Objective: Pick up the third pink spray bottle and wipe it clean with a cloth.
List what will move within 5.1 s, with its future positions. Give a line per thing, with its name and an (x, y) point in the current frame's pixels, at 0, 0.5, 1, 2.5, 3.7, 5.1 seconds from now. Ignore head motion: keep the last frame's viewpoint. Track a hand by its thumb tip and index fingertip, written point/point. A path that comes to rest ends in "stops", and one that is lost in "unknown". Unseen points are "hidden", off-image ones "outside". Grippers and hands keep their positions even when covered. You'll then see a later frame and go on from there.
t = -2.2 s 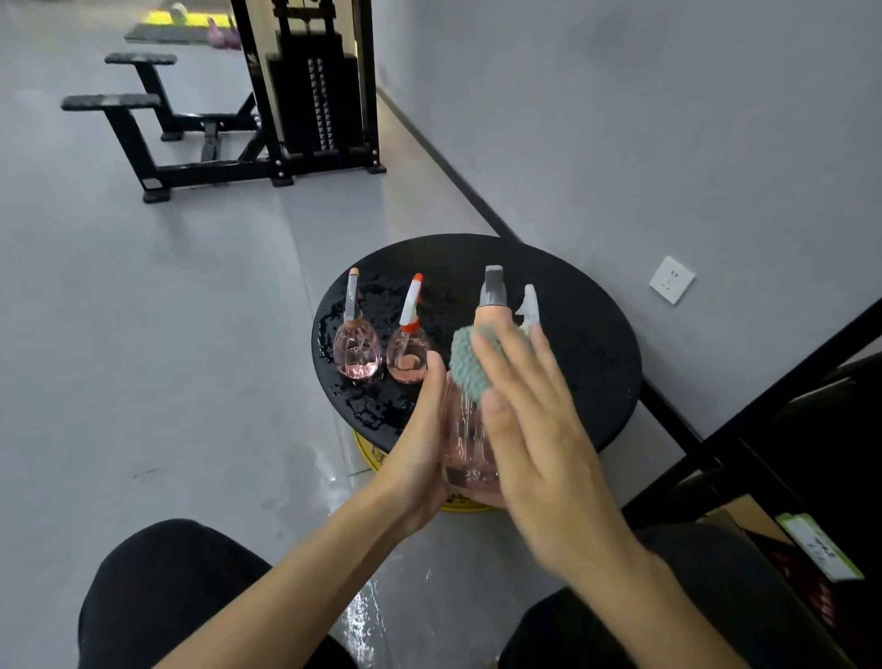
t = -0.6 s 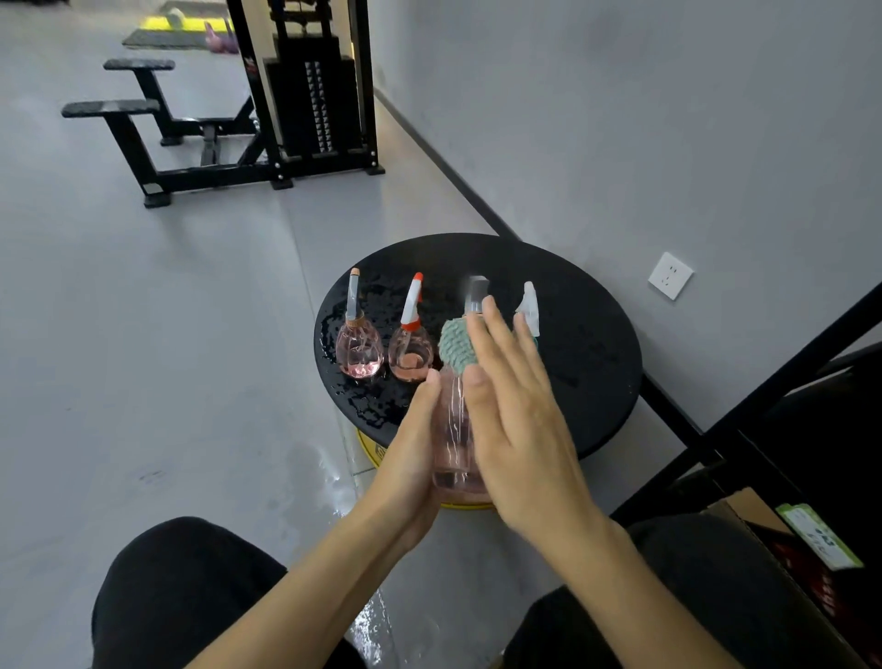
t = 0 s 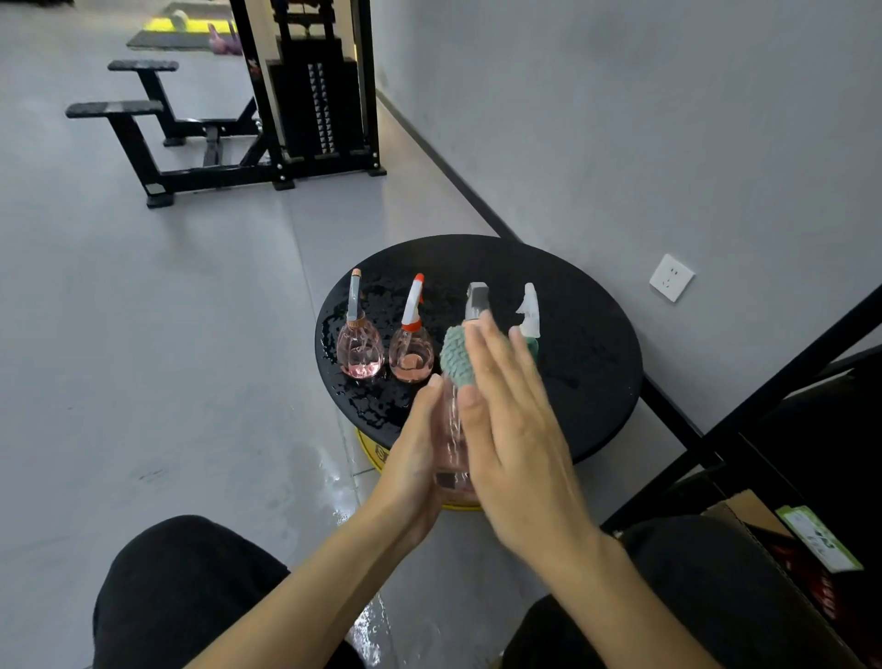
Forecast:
large pink spray bottle with grey and peach trigger: (459, 403) (468, 406) (467, 406) (471, 419) stops
green textured cloth: (460, 355) (471, 351) (469, 354) (472, 378) (473, 377) (467, 409)
left hand: (452, 380)/(499, 399) (454, 383)/(503, 409) (459, 382)/(501, 393) (462, 389)/(505, 394) (455, 395)/(505, 413) (452, 398)/(493, 416)
right hand: (466, 381)/(471, 312) (480, 374)/(480, 311) (478, 376)/(475, 315) (484, 382)/(481, 323) (488, 382)/(481, 326) (462, 433)/(460, 356)

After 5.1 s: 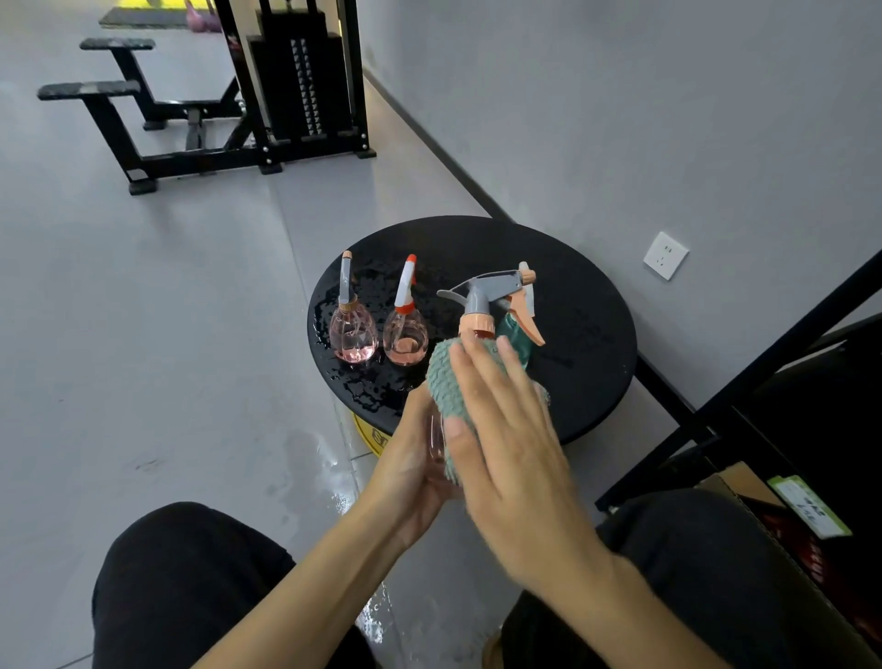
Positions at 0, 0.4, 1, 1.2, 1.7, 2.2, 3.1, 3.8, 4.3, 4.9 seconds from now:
large pink spray bottle with grey and peach trigger: (469, 400) (462, 398) (466, 400) (474, 410) (492, 417) (494, 416) (503, 424) (507, 423) stops
green textured cloth: (462, 386) (464, 401) (475, 400) (502, 302) (493, 307) (503, 311) (524, 313) (505, 312) (516, 318) (519, 319)
left hand: (446, 376)/(489, 394) (439, 375)/(484, 381) (440, 383)/(490, 407) (440, 390)/(499, 410) (475, 402)/(520, 395) (482, 406)/(528, 410) (491, 434)/(535, 422) (492, 432)/(542, 425) (497, 426)/(541, 421) (512, 441)/(552, 427)
right hand: (457, 410)/(453, 333) (440, 444)/(451, 352) (469, 440)/(451, 372) (487, 335)/(482, 275) (460, 340)/(460, 280) (474, 341)/(470, 282) (501, 337)/(498, 277) (488, 309)/(496, 255) (467, 332)/(470, 274) (479, 339)/(483, 272)

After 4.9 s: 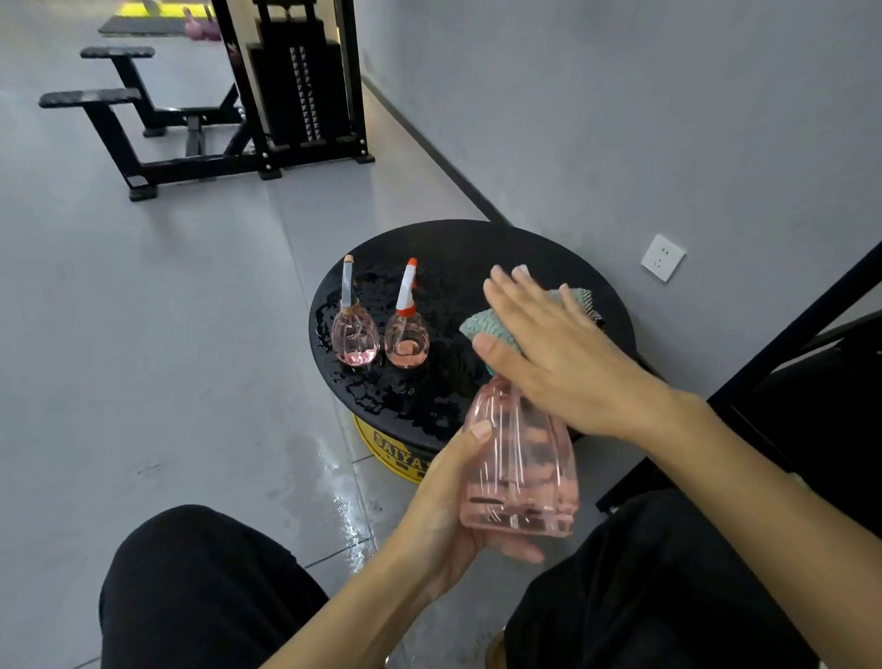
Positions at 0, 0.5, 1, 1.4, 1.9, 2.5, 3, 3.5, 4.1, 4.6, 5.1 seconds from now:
large pink spray bottle with grey and peach trigger: (515, 425) (497, 418) (484, 417) (497, 421) (498, 430) (487, 423) (483, 418) (487, 423) (497, 422) (501, 424) (478, 422)
green textured cloth: (521, 320) (498, 320) (484, 320) (489, 328) (491, 327) (484, 323) (486, 325) (491, 330) (496, 323) (493, 326) (479, 344)
left hand: (516, 437)/(554, 425) (501, 422)/(529, 402) (473, 420)/(508, 407) (500, 439)/(529, 420) (490, 431)/(533, 428) (479, 429)/(509, 400) (480, 423)/(503, 389) (483, 428)/(517, 407) (500, 446)/(526, 418) (499, 437)/(528, 415) (454, 414)/(508, 418)
right hand: (483, 339)/(485, 274) (470, 352)/(461, 290) (456, 356)/(445, 295) (465, 339)/(455, 282) (453, 359)/(440, 306) (464, 379)/(449, 313) (480, 379)/(467, 306) (485, 375)/(468, 309) (486, 338)/(477, 279) (459, 343)/(464, 284) (467, 385)/(438, 339)

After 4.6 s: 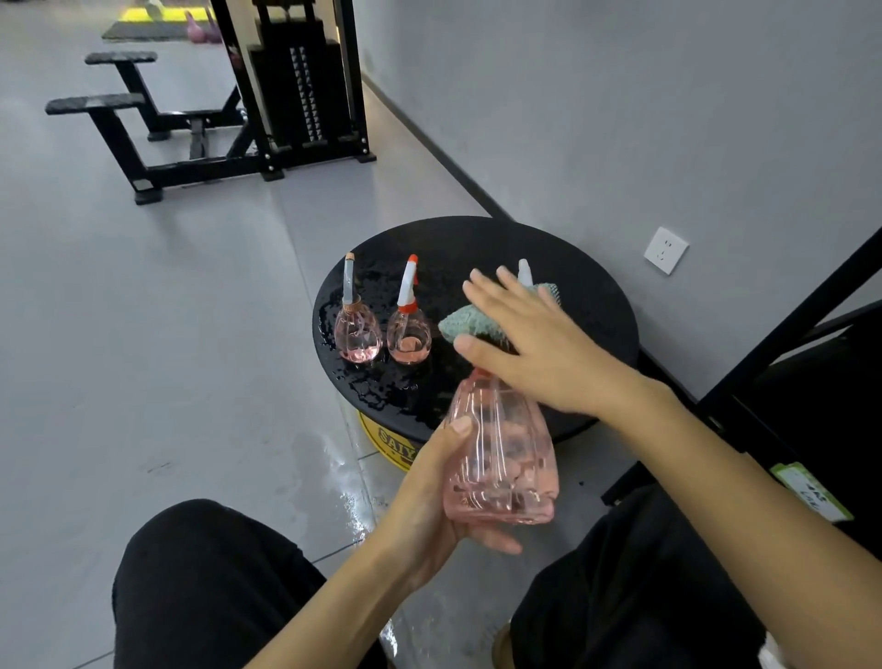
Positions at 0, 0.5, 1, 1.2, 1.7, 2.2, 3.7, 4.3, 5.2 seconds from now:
large pink spray bottle with grey and peach trigger: (498, 414) (476, 412) (469, 409) (455, 399) (453, 397) (459, 397) (464, 400) (456, 399) (463, 401)
green textured cloth: (491, 319) (477, 336) (478, 361) (470, 374) (453, 372) (456, 375) (453, 372) (449, 375) (462, 371)
left hand: (495, 426)/(525, 405) (452, 405)/(506, 409) (418, 382)/(503, 389) (401, 378)/(486, 379) (407, 372)/(477, 370) (428, 374)/(489, 380) (433, 380)/(486, 393) (424, 374)/(479, 385) (437, 395)/(486, 397)
right hand: (456, 336)/(462, 277) (464, 376)/(436, 332) (460, 366)/(445, 314) (461, 402)/(445, 328) (454, 385)/(448, 315) (456, 386)/(451, 317) (456, 369)/(451, 303) (454, 389)/(455, 314) (461, 373)/(470, 318)

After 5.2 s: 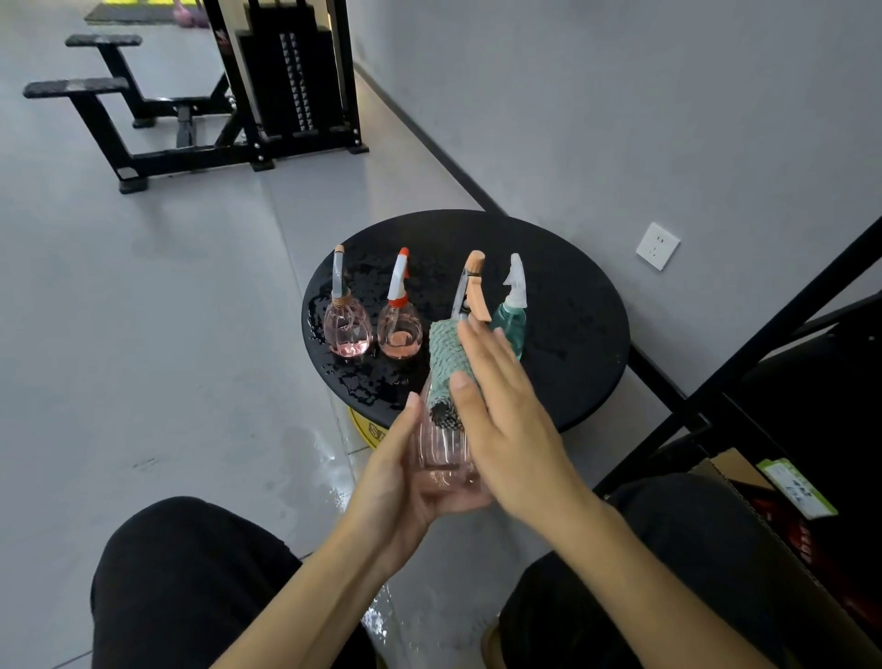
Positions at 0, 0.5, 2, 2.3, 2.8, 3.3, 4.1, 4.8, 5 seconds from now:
large pink spray bottle with grey and peach trigger: (452, 397) (445, 400) (441, 396) (446, 398) (448, 404) (451, 415) (450, 411) (466, 427) (481, 427)
green textured cloth: (451, 367) (441, 375) (436, 403) (438, 393) (440, 376) (446, 374) (463, 410) (447, 327) (437, 312)
left hand: (425, 391)/(475, 393) (418, 387)/(471, 403) (408, 376)/(465, 382) (410, 379)/(467, 387) (417, 385)/(471, 399) (423, 393)/(473, 409) (419, 398)/(470, 422) (437, 392)/(503, 421) (448, 401)/(517, 432)
right hand: (450, 368)/(460, 312) (446, 377)/(450, 312) (436, 430)/(456, 336) (429, 417)/(449, 325) (442, 380)/(453, 304) (450, 380)/(463, 304) (450, 435)/(431, 370) (415, 367)/(424, 294) (419, 335)/(435, 263)

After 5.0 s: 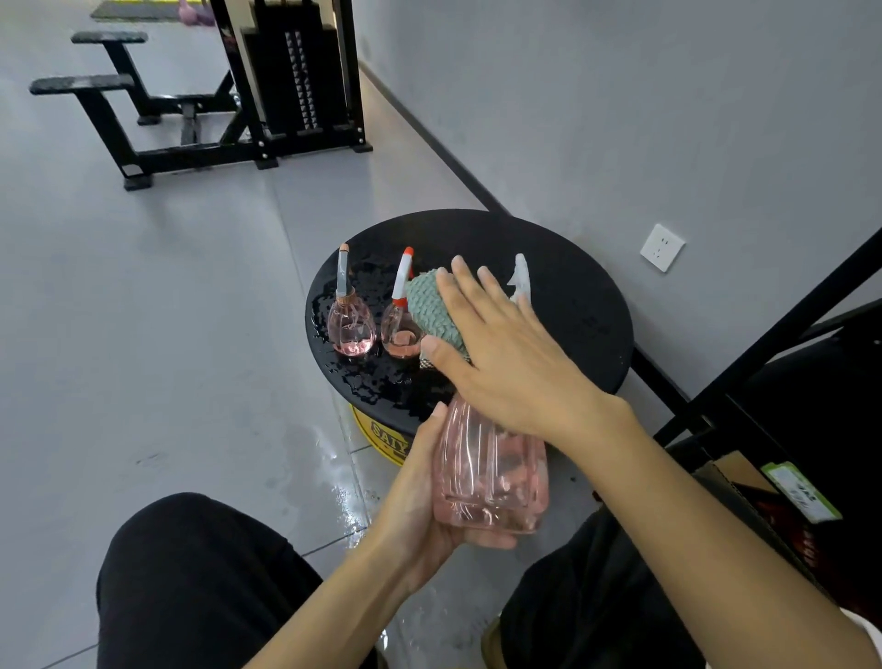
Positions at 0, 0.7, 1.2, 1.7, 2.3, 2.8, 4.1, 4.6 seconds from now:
large pink spray bottle with grey and peach trigger: (487, 428) (467, 423) (475, 425) (474, 423) (487, 415) (489, 414) (477, 424) (477, 426)
green textured cloth: (444, 312) (446, 328) (455, 325) (461, 325) (465, 310) (470, 316) (455, 334) (449, 337)
left hand: (454, 401)/(522, 433) (441, 392)/(504, 411) (446, 394)/(516, 413) (434, 397)/(507, 412) (446, 404)/(522, 422) (453, 403)/(529, 427) (445, 407)/(514, 421) (443, 404)/(508, 416)
right hand: (425, 335)/(441, 263) (415, 381)/(416, 309) (429, 368)/(439, 294) (442, 378)/(447, 296) (461, 323)/(476, 254) (467, 339)/(481, 266) (439, 347)/(438, 288) (437, 364)/(431, 299)

